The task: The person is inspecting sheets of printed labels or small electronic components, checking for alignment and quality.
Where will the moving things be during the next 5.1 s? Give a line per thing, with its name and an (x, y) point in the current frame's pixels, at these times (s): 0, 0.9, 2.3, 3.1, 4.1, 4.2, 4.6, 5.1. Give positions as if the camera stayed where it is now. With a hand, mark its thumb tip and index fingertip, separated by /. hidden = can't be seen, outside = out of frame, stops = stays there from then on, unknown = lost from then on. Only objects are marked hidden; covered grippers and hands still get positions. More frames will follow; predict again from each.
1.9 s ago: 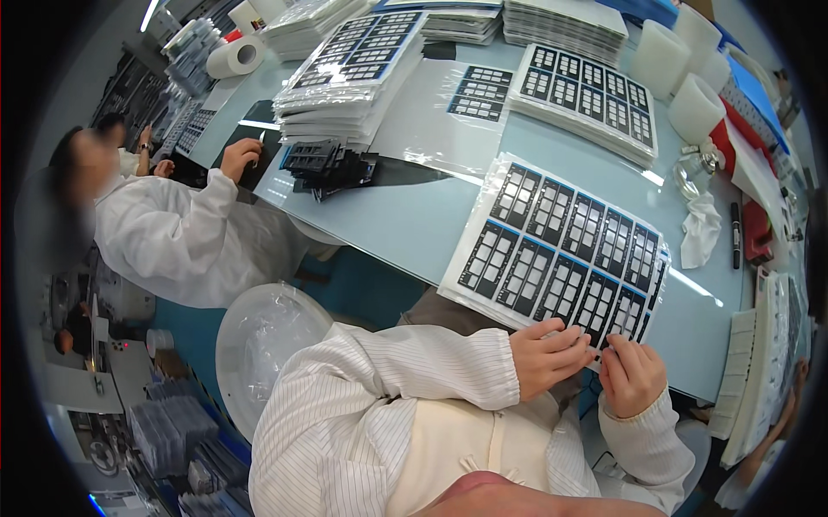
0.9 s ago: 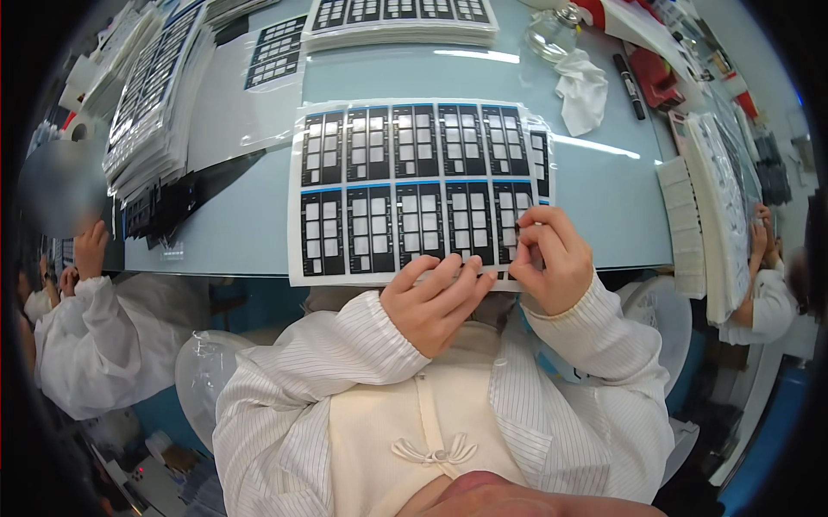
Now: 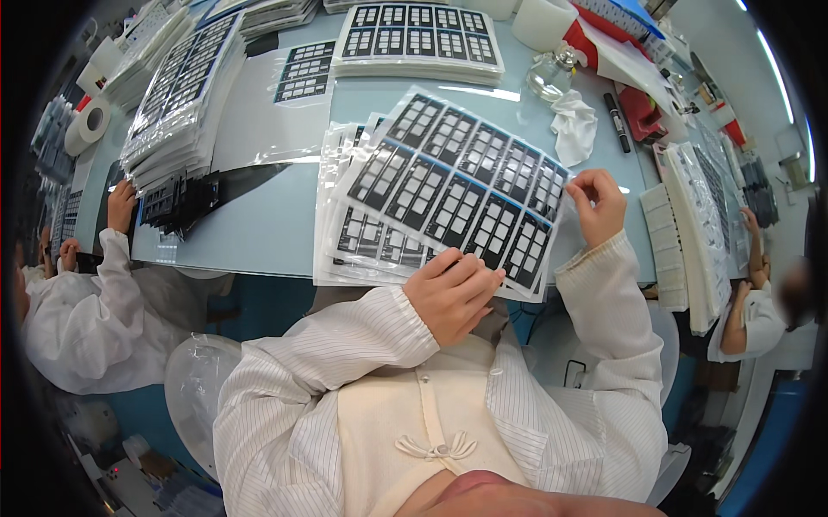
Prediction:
sheet of black labels with blue stripes: (459, 185) (420, 185) (465, 168) (442, 168) (424, 165) stops
clear protective film: (498, 280) (418, 302) hidden hidden hidden hidden hidden hidden
left hand: (482, 304)/(503, 272) (390, 313)/(394, 300) (162, 315)/(146, 287) (337, 118)/(346, 124) (319, 120)/(322, 139) (319, 121)/(320, 143) (321, 121)/(312, 145) (321, 122)/(314, 144)
right hand: (575, 187)/(581, 188) (431, 335)/(401, 268) (562, 148)/(556, 140) (557, 119)/(549, 112) (554, 159)/(554, 156) stops

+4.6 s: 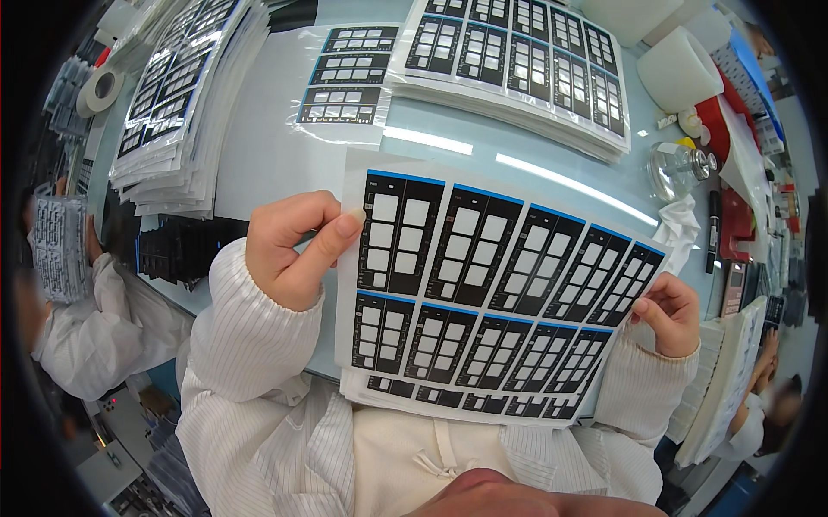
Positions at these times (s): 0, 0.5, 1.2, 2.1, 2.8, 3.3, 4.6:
sheet of black labels with blue stripes: (490, 308) (490, 311) (485, 306) (511, 307) (513, 309) (503, 303) (512, 303)
left hand: (353, 220)/(339, 244) (352, 227)/(341, 247) (340, 219)/(319, 245) (318, 216)/(315, 238) (312, 210)/(299, 239) (347, 220)/(328, 243) (326, 258)/(331, 269)
right hand: (639, 303)/(640, 296) (638, 301)/(639, 292) (637, 307)/(638, 295) (635, 311)/(633, 298) (634, 312)/(632, 302) (617, 305)/(610, 288) (626, 336)/(627, 348)

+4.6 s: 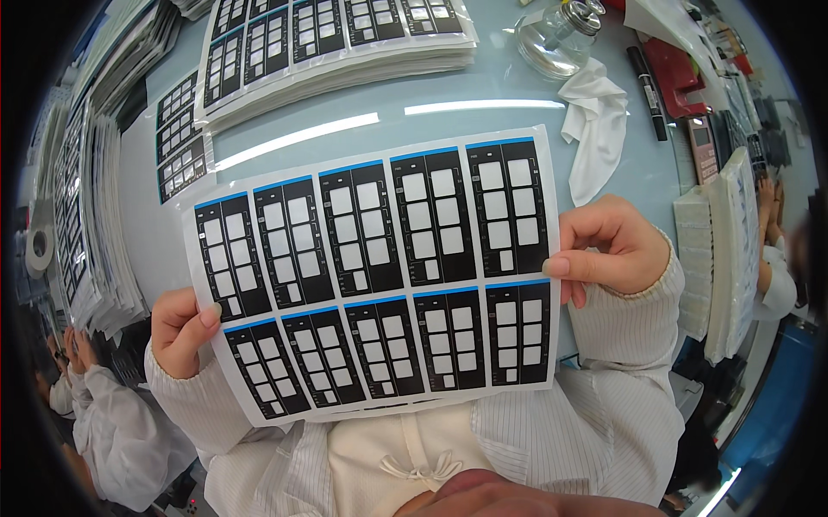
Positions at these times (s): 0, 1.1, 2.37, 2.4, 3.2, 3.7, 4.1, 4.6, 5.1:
sheet of black labels with blue stripes: (375, 287) (369, 289) (363, 292) (362, 292) (357, 291) stops
left hand: (209, 313)/(225, 317) (206, 307)/(219, 322) (215, 300)/(218, 325) (215, 300)/(218, 325) (217, 305)/(219, 331) stops
right hand: (556, 266)/(568, 279) (563, 269)/(570, 280) (576, 245)/(585, 258) (576, 245)/(585, 258) (582, 245)/(586, 256) (582, 242)/(585, 255) unknown

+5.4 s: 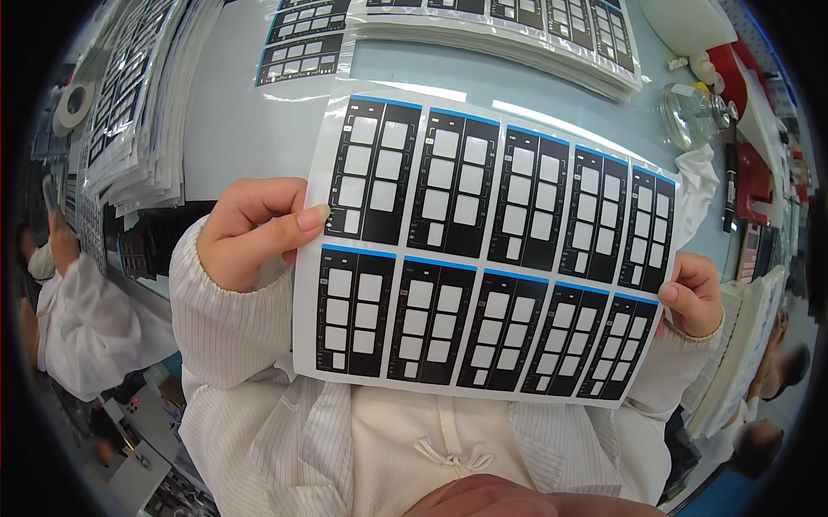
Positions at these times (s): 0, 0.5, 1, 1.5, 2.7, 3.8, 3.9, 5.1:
sheet of black labels with blue stripes: (498, 256) (494, 254) (495, 248) (502, 250) (508, 254) (517, 249) (517, 249) (510, 251)
left hand: (314, 214)/(300, 249) (315, 206)/(307, 244) (319, 199)/(311, 239) (310, 192)/(299, 229) (287, 178)/(279, 207) (284, 169)/(276, 193) (283, 168)/(275, 193) (293, 173)/(284, 199)
right hand: (670, 287)/(663, 299) (669, 286)/(663, 297) (677, 270)/(663, 280) (670, 261)/(666, 280) (652, 266)/(647, 286) (648, 257)/(640, 278) (647, 257)/(639, 278) (652, 255)/(646, 280)

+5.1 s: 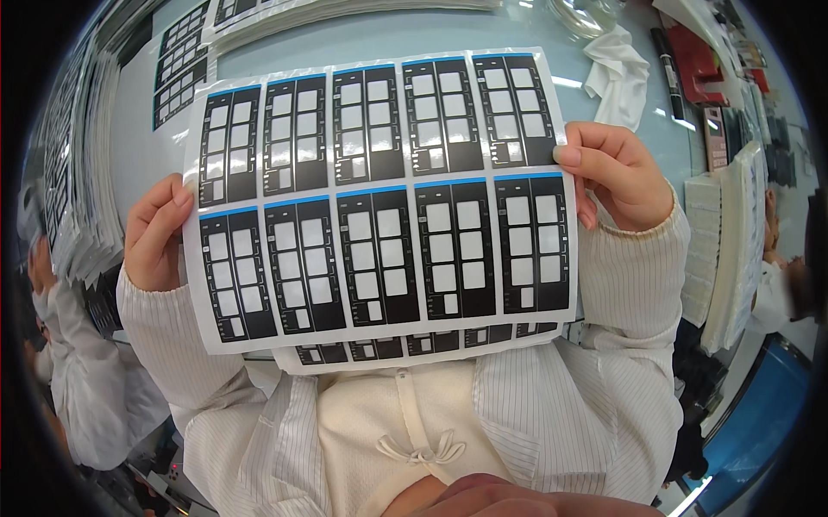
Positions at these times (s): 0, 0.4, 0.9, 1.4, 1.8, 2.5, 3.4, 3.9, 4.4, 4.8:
sheet of black labels with blue stripes: (373, 191) (369, 192) (380, 189) (363, 194) (361, 194) (360, 191) (347, 191) (342, 189) (346, 189) (349, 189)
left hand: (182, 192)/(183, 216) (186, 191)/(188, 219) (189, 192)/(194, 220) (188, 191)/(193, 221) (185, 191)/(192, 218) (186, 191)/(190, 219) (191, 188)/(195, 220) (194, 187)/(198, 220) (200, 185)/(202, 217) (201, 184)/(203, 216)

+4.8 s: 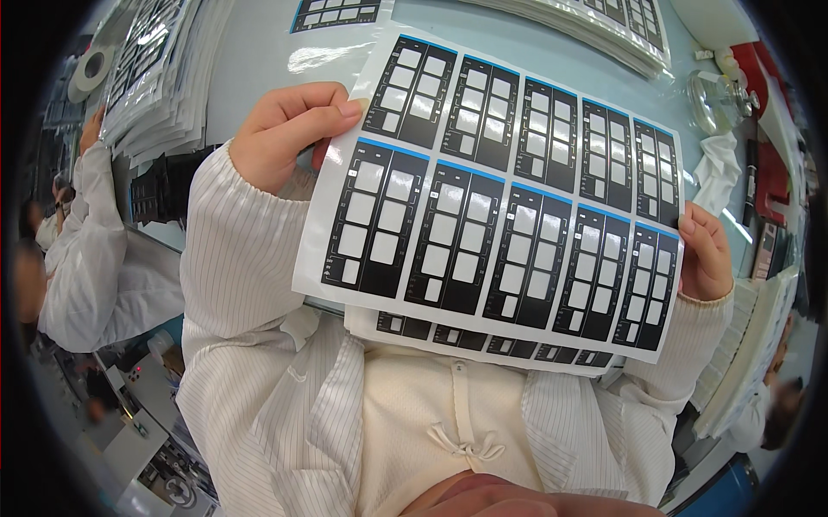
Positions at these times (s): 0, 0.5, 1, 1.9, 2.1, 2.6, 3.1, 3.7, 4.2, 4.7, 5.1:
sheet of black labels with blue stripes: (516, 182) (515, 183) (540, 168) outside stops
left hand: (355, 107)/(338, 140) (354, 108)/(337, 141) (369, 107)/(352, 150) (408, 173)/(423, 98) (404, 176)/(416, 103) (417, 176)/(415, 99) (411, 175)/(412, 101) (404, 173)/(402, 103) (397, 170)/(407, 126) (407, 106)/(383, 112) (407, 90)/(379, 103)
right hand: (686, 214)/(678, 235) (686, 215)/(679, 237) (682, 201)/(671, 180) outside (625, 17)/(621, 13) (462, 119)/(442, 96) (455, 120)/(444, 106) (452, 117)/(437, 100) (449, 115)/(443, 111) (447, 133)/(464, 140) (516, 241)/(514, 237)

